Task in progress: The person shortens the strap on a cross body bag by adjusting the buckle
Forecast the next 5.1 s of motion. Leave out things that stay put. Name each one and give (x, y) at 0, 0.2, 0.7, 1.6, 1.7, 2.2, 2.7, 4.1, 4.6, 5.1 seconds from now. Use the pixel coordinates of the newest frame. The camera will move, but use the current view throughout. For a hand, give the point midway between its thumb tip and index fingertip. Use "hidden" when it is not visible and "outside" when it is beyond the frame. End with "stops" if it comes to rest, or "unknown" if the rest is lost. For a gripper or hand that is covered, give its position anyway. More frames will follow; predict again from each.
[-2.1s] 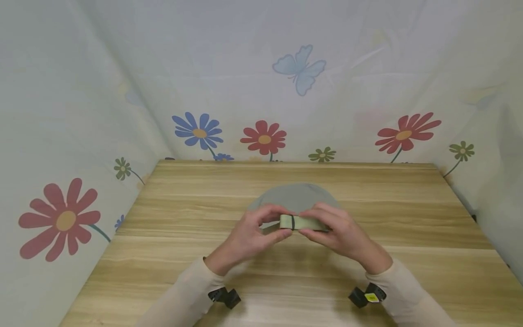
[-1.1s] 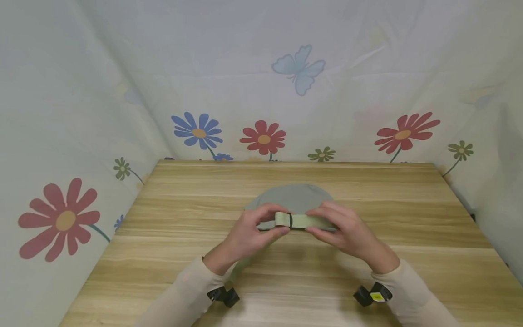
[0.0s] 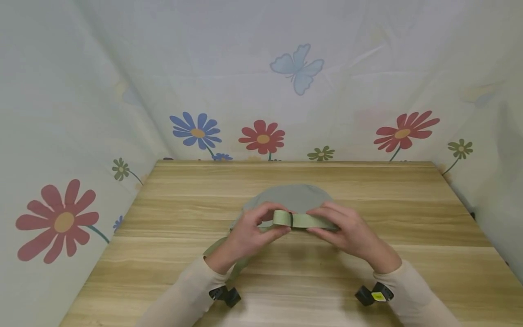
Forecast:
left hand: (284, 220) (284, 221) (283, 222) (287, 228) (288, 228) (285, 227) (278, 225) (249, 225) (297, 225) (291, 222)

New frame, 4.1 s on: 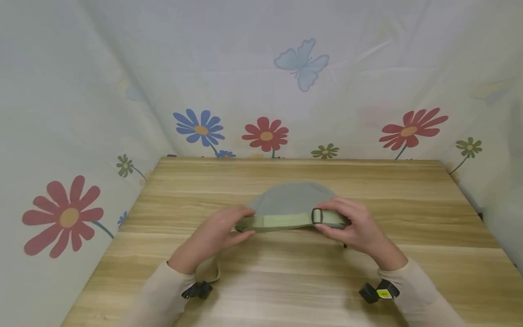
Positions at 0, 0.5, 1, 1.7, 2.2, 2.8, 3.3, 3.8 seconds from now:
left hand: (252, 223) (300, 223) (293, 221) (294, 222) (294, 220) (293, 216) (302, 220) (301, 218)

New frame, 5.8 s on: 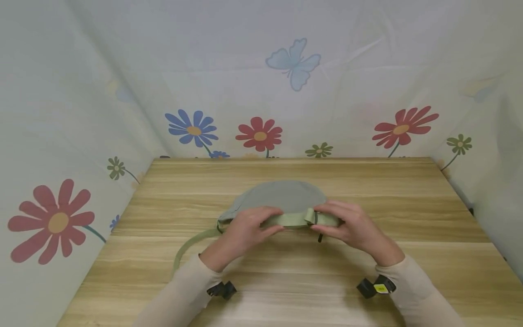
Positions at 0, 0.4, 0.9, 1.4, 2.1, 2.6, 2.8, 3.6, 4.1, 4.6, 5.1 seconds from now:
gray crossbody bag with green strap: (279, 202) (280, 205) (280, 202) (276, 201) (285, 204) (289, 205) (287, 204) (296, 205) (295, 208) (289, 204) (290, 203)
left hand: (278, 221) (263, 223) (298, 222) (286, 226) (258, 228) (241, 226) (235, 225) (215, 228) (214, 230) (212, 226) (212, 221)
right hand: (306, 219) (307, 220) (306, 216) (300, 224) (319, 217) (336, 212) (342, 213) (361, 211) (369, 208) (369, 199) (373, 202)

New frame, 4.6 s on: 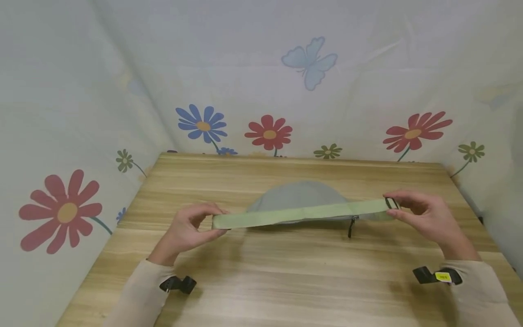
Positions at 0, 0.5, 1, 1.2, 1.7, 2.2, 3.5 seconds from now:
left hand: (221, 224) (221, 218) (218, 210) (219, 211) (223, 211) (228, 215) (232, 222)
right hand: (379, 203) (384, 205) (378, 204) (379, 204) (379, 203) (368, 216) (360, 224)

